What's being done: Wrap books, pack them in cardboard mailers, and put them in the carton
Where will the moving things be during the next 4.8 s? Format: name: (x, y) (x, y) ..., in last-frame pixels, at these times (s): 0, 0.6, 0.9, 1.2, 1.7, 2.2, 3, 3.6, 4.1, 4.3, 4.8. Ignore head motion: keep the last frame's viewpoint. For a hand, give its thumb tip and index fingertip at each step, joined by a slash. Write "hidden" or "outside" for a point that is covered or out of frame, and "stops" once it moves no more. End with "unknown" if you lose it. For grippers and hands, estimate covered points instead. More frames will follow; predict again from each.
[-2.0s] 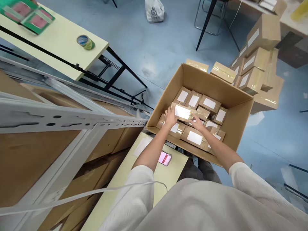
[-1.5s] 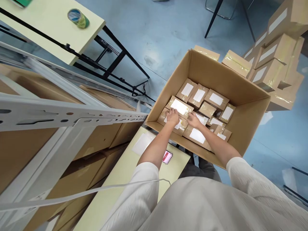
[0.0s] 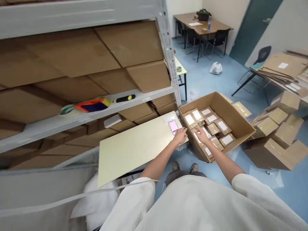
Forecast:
white and pink illustrated book: hidden outside outside outside outside outside outside outside (67, 194) (100, 172) (120, 158)
left hand: (186, 135)/(188, 129) (137, 163)/(137, 153) (106, 188)/(105, 177) outside/(57, 222) outside outside outside outside (65, 211)/(63, 201) (95, 187)/(97, 176) (116, 170)/(119, 161)
right hand: (195, 132)/(194, 129) (147, 151)/(145, 148) (116, 171)/(115, 168) (74, 207)/(72, 206) outside outside outside outside (70, 186)/(72, 184) (105, 166)/(106, 164) (124, 154)/(124, 153)

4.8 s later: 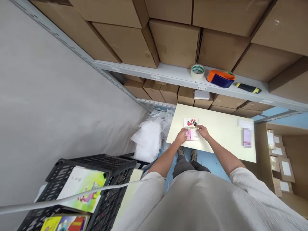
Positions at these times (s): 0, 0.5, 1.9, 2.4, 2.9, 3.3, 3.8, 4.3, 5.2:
white and pink illustrated book: (192, 128) (190, 126) (192, 125) (192, 126) (192, 126) (191, 123) (186, 124) (189, 125) (183, 121)
left hand: (185, 136)/(188, 130) (184, 131)/(190, 125) (184, 134)/(188, 129) (183, 136)/(188, 129) (185, 135)/(189, 128) (190, 121)/(191, 120) (182, 127)/(180, 120) (185, 133)/(185, 125) (178, 129)/(181, 125)
right hand: (197, 129)/(195, 126) (192, 137)/(191, 131) (196, 132)/(199, 127) (196, 129)/(196, 128) (196, 128)/(198, 127) (195, 122)/(192, 122) (192, 131)/(192, 127) (194, 131)/(195, 129) (186, 133)/(185, 129)

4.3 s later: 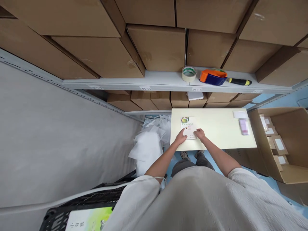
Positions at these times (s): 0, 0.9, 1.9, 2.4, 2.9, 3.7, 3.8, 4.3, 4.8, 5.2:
white and pink illustrated book: (189, 128) (182, 125) (179, 119) stops
black and yellow utility knife: (239, 81) (239, 81) (239, 81) (239, 81) (238, 80) (233, 127) (234, 127) (234, 127) (235, 129) (235, 130)
left hand: (187, 136)/(185, 128) (179, 135)/(181, 129) (177, 136)/(179, 127) (192, 130)/(194, 124) (210, 129)/(211, 124) (218, 134)/(219, 130) (218, 135)/(219, 131) (218, 136)/(219, 132) (213, 130)/(215, 126) (203, 129)/(205, 124)
right hand: (195, 132)/(196, 130) (188, 136)/(186, 132) (187, 135)/(184, 127) (225, 108)/(223, 104) (239, 84)/(236, 81) (234, 131)/(234, 130) (234, 131)/(234, 130) (236, 130)/(234, 128) (235, 111)/(232, 108) (221, 87)/(221, 77)

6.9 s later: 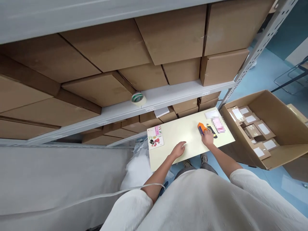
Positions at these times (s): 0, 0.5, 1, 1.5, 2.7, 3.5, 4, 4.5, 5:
translucent white foam wrap sheet: hidden hidden hidden hidden hidden (134, 174) (132, 173) (113, 172) (124, 152)
left hand: (184, 147)/(187, 143) (185, 146)/(187, 141) (187, 141)/(189, 136) (181, 149)/(181, 144) (140, 176)/(140, 170) (146, 179)/(143, 178) (139, 174)/(132, 171) (125, 167)/(119, 161) (132, 161)/(130, 153)
right hand: (203, 135)/(203, 133) (204, 136)/(204, 134) (205, 130)/(205, 129) (193, 134)/(192, 134) (137, 164)/(138, 164) (143, 166)/(143, 167) (129, 167)/(135, 162) (119, 154)/(122, 151) (145, 142)/(148, 134)

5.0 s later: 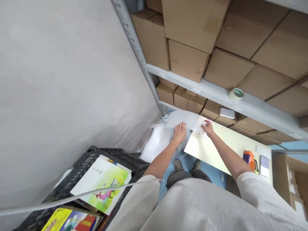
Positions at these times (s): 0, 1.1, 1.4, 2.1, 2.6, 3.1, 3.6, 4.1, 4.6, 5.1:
white and pink illustrated book: (201, 127) (201, 127) (201, 127) (204, 126) (205, 125) (222, 136) (215, 148) stops
translucent white foam wrap sheet: (187, 121) (204, 148) (198, 145) (197, 145) (201, 147) (208, 149) (211, 150) (212, 152) (213, 152) (210, 150)
left hand: (185, 130)/(186, 124) (202, 155)/(205, 146) (201, 149)/(204, 141) (199, 149)/(202, 137) (199, 148)/(202, 137) (202, 151)/(202, 140) (203, 146)/(204, 138) (208, 160)/(209, 148) (204, 158)/(206, 147) (204, 153)/(207, 146)
right hand: (201, 125)/(204, 121) (219, 156)/(217, 150) (213, 146)/(212, 141) unknown

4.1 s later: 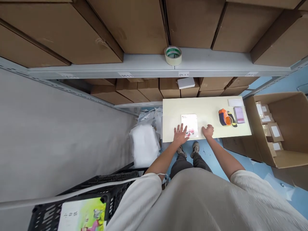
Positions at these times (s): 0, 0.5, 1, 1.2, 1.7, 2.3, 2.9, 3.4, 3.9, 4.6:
white and pink illustrated book: (190, 126) (190, 126) (190, 126) (190, 126) (186, 125) (201, 116) (188, 117) (188, 118) (194, 117) (191, 118)
translucent white foam wrap sheet: (190, 128) (190, 129) (186, 128) (186, 129) (184, 128) (198, 120) (186, 119) (186, 121) (193, 119) (190, 120)
left hand: (189, 137)/(187, 126) (184, 138)/(183, 127) (182, 134)/(183, 126) (183, 134)/(187, 126) (186, 134)/(187, 128) (201, 123)/(202, 118) (187, 120)/(188, 119) (183, 123)/(179, 118) (192, 123)/(189, 118) (187, 122)/(185, 119)
right hand: (203, 128)/(206, 126) (203, 128)/(204, 127) (188, 129)/(187, 124) (189, 127)/(188, 125) (192, 126)/(193, 126) (206, 118)/(207, 117) (196, 115)/(195, 118) (196, 121)/(196, 120) (200, 119)/(202, 119) (195, 121)/(196, 120)

